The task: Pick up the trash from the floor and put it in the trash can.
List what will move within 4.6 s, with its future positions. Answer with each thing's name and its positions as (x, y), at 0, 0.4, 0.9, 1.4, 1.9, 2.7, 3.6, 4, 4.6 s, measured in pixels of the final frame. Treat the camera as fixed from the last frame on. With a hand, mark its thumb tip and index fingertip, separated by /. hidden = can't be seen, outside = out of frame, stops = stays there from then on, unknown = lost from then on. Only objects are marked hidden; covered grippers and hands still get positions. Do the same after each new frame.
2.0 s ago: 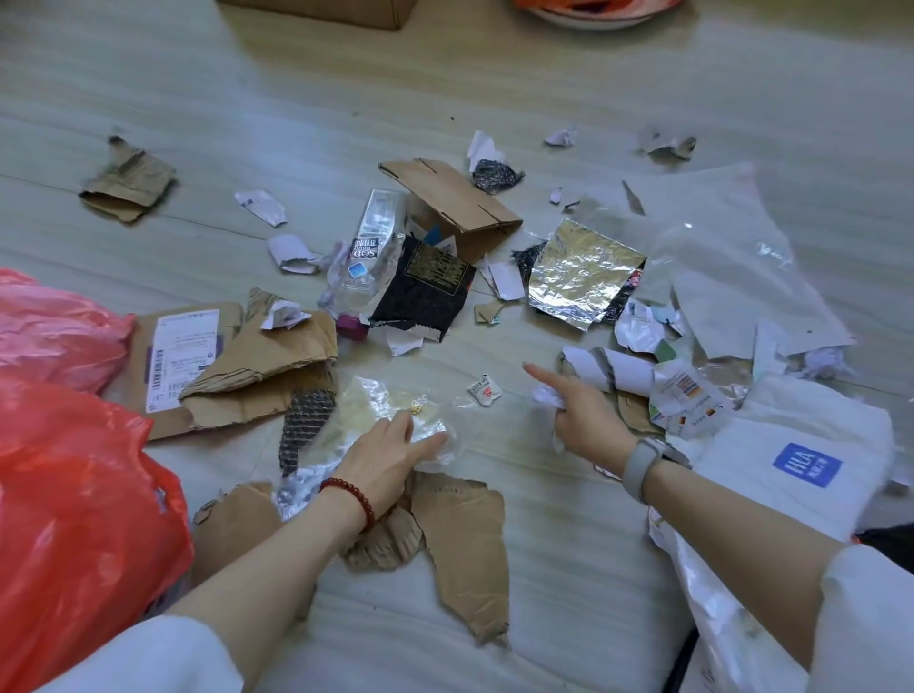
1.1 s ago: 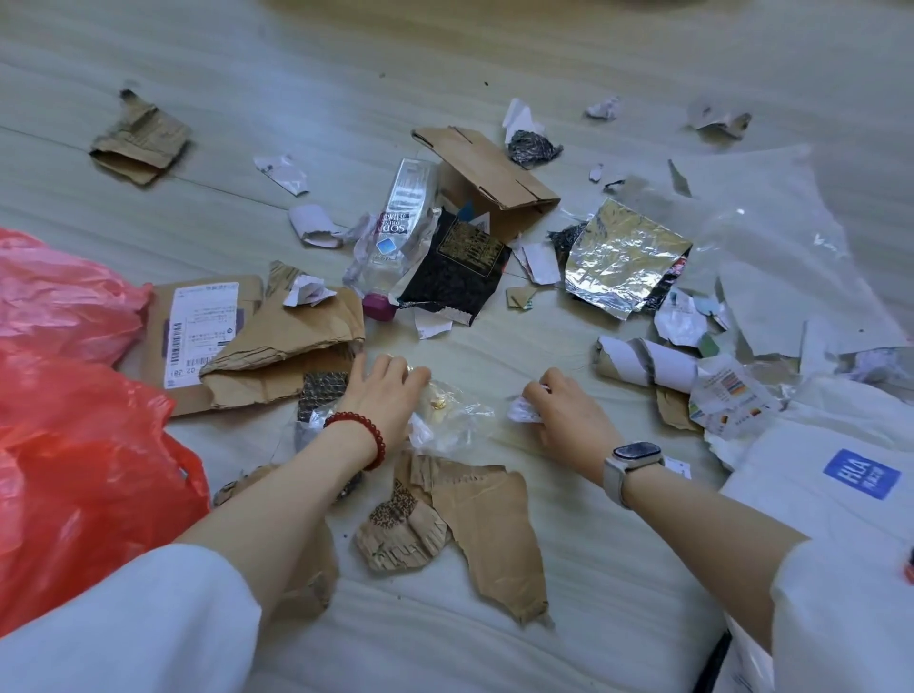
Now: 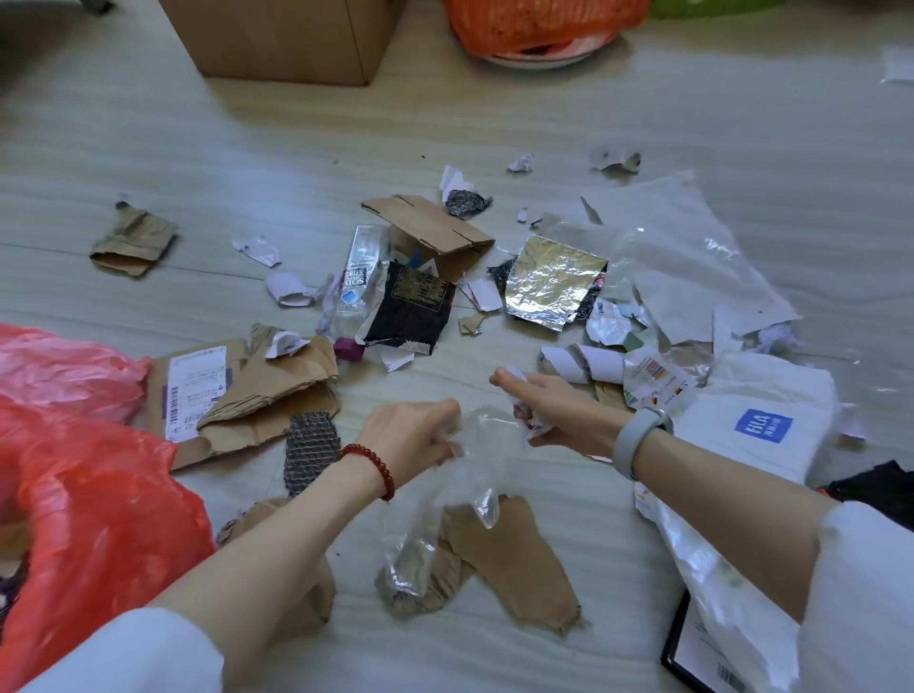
clear plastic bag: (450, 486) (458, 498) (477, 469) (459, 405) (485, 411) (476, 420) (452, 355) (58, 225) outside
crumpled white paper scrap: (520, 393) (493, 417) (508, 407) (494, 414) (596, 444) hidden hidden hidden hidden
torn white cardboard tube: (581, 363) (581, 363) (581, 363) (581, 363) (581, 363) (585, 366) (547, 358) (317, 216) outside
left hand: (463, 437)/(446, 417) (439, 415)/(432, 419) (435, 441)/(452, 430) (477, 407)/(464, 415) (477, 413)/(467, 401) (482, 440)/(486, 406) (450, 374)/(465, 333) (100, 244)/(116, 177) outside
right hand: (492, 367)/(487, 391) (449, 437)/(486, 443) (467, 421)/(506, 429) (476, 425)/(480, 402) (609, 449)/(616, 434) (646, 418)/(618, 364) (555, 360)/(571, 342) (310, 262)/(326, 283) outside

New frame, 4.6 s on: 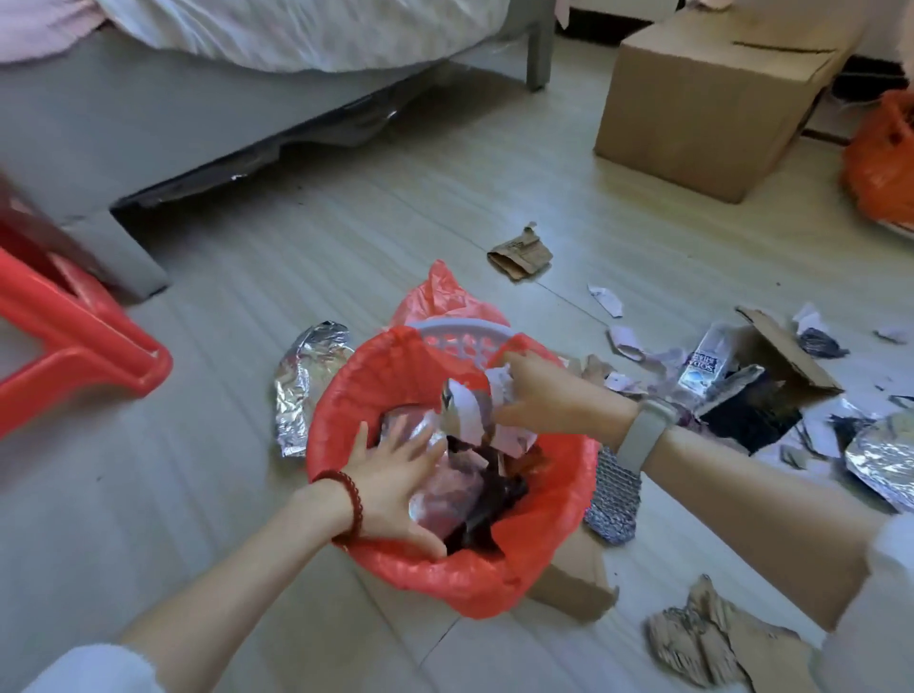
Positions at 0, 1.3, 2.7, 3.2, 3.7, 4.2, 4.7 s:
torn white cardboard tube: (464, 410) (469, 434) stops
left hand: (444, 553)/(445, 431) (449, 326)/(451, 311) outside outside outside outside outside
right hand: (482, 411)/(490, 379) (498, 408)/(474, 399) outside outside outside outside outside

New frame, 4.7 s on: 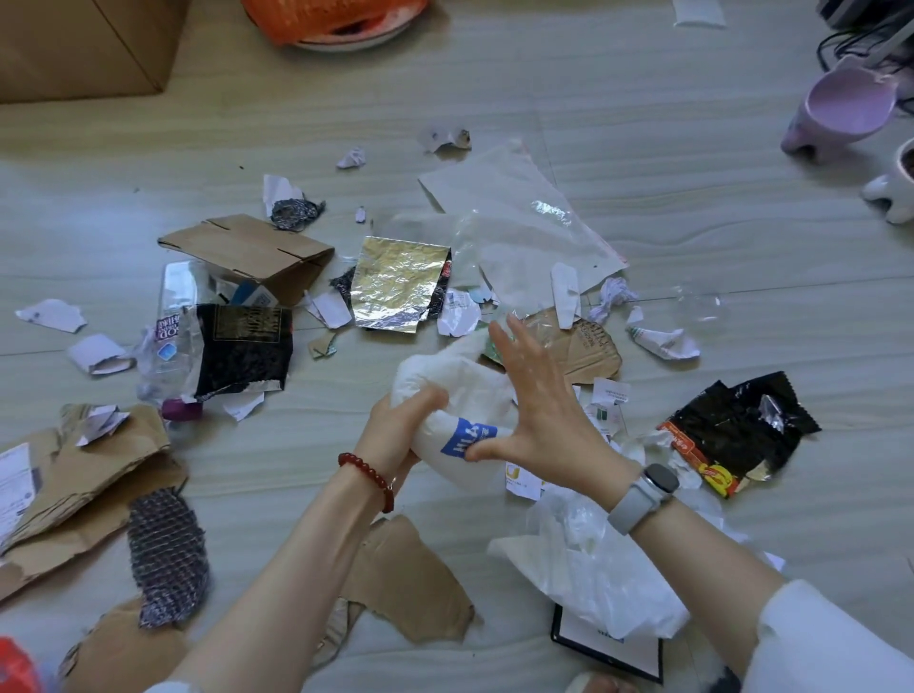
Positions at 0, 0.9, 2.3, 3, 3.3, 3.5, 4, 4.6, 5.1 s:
white bag with blue HLA logo: (454, 407) (457, 420) (474, 436) outside outside outside outside outside outside
translucent white plastic bag: (593, 569) (593, 569) (522, 383) (150, 296) outside outside outside outside outside
left hand: (450, 404)/(452, 394) (466, 391)/(449, 370) (498, 411)/(483, 375) outside outside outside outside outside outside
right hand: (460, 451)/(488, 315) (510, 454)/(531, 397) (525, 358)/(484, 362) (104, 304)/(94, 309) outside outside outside outside outside

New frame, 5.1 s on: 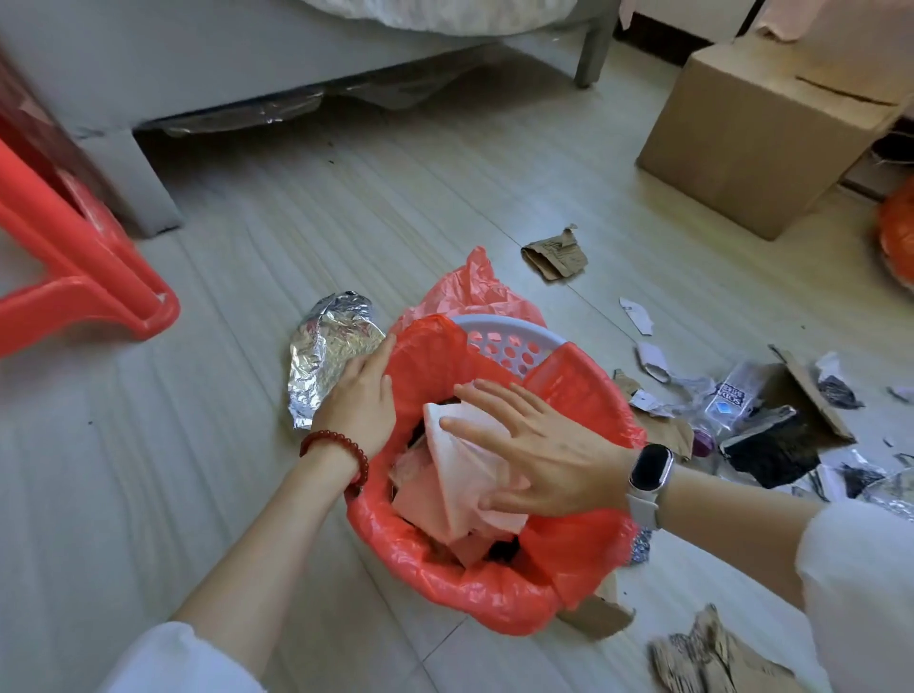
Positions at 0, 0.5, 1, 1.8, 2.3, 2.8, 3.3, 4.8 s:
white bag with blue HLA logo: (460, 472) (458, 479) (481, 457) stops
translucent white plastic bag: (503, 434) (518, 428) (534, 403) stops
left hand: (386, 371)/(394, 322) (398, 379)/(401, 329) (490, 312)/(489, 284) outside outside outside outside outside
right hand: (470, 491)/(436, 413) (480, 539)/(458, 461) (566, 405)/(541, 400) outside outside outside outside outside

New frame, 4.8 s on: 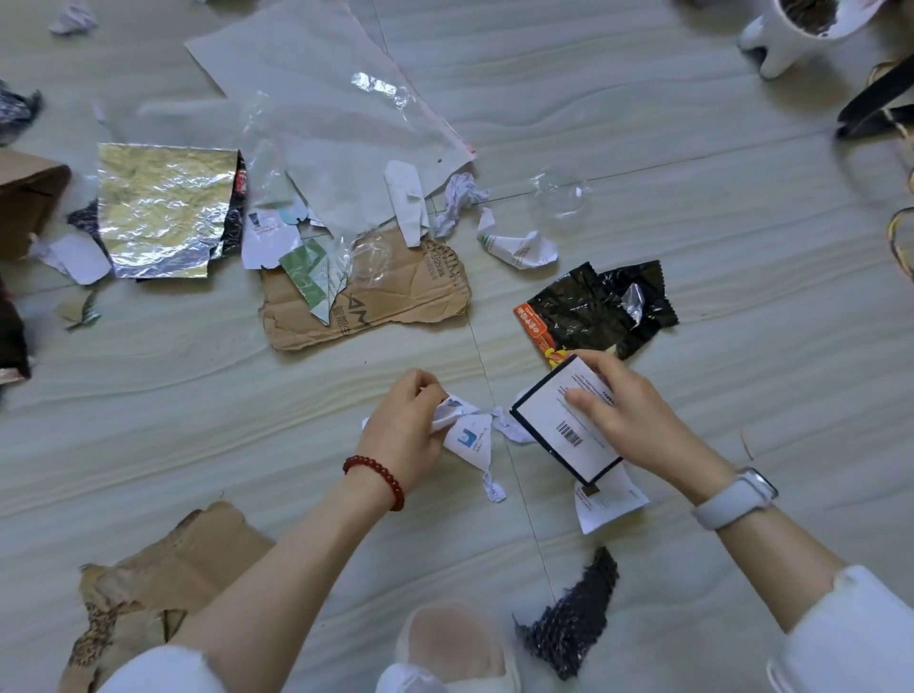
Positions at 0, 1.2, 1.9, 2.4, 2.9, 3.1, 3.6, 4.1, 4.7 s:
black-edged card with barcode: (571, 420) (585, 436) hidden hidden outside outside stops
bunch of printed paper scraps: (460, 429) (484, 471) hidden outside outside outside outside hidden hidden
white paper piece with brown mark: (608, 499) (559, 464) hidden hidden hidden hidden hidden hidden hidden
left hand: (443, 418)/(438, 406) (458, 506)/(478, 489) unknown
right hand: (562, 387)/(556, 362) (592, 407)/(588, 405) outside unknown

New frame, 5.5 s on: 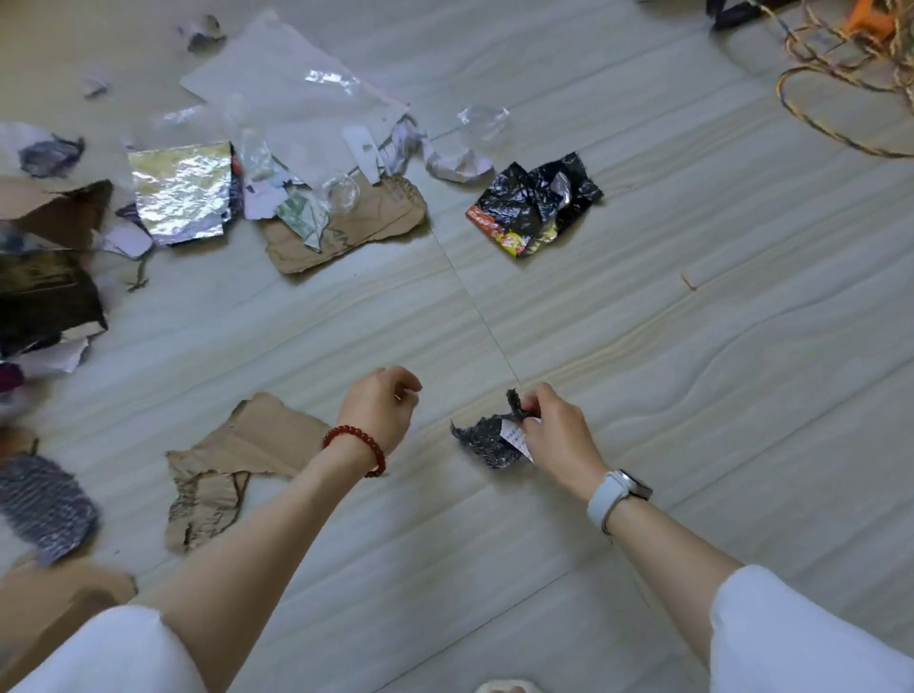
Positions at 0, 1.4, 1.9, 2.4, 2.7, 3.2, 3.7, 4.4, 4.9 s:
dark triangular bubble wrap scrap: (490, 436) outside outside outside outside outside outside outside hidden
white printed paper slip: (517, 437) outside stops
oblong gray bubble wrap piece: (46, 507) hidden (53, 472) outside outside (26, 398) (91, 403) outside outside
black wrapper with gold print: (50, 300) (50, 300) (50, 300) (73, 338) (142, 370) (176, 396) (203, 399) (202, 468) outside
small flat white paper tag: hidden (66, 350) (66, 350) (66, 350) (66, 350) (96, 425) hidden hidden outside
left hand: (410, 385)/(417, 382) outside (57, 483)/(36, 493) outside outside (13, 439)/outside (85, 450)/(71, 435) outside outside
right hand: (533, 418)/(526, 408) (12, 364)/(30, 358) (29, 299)/outside (46, 312)/(18, 318) (102, 347)/(89, 366) (182, 369)/(138, 369) (196, 370)/(192, 370) (176, 440)/(152, 448) outside

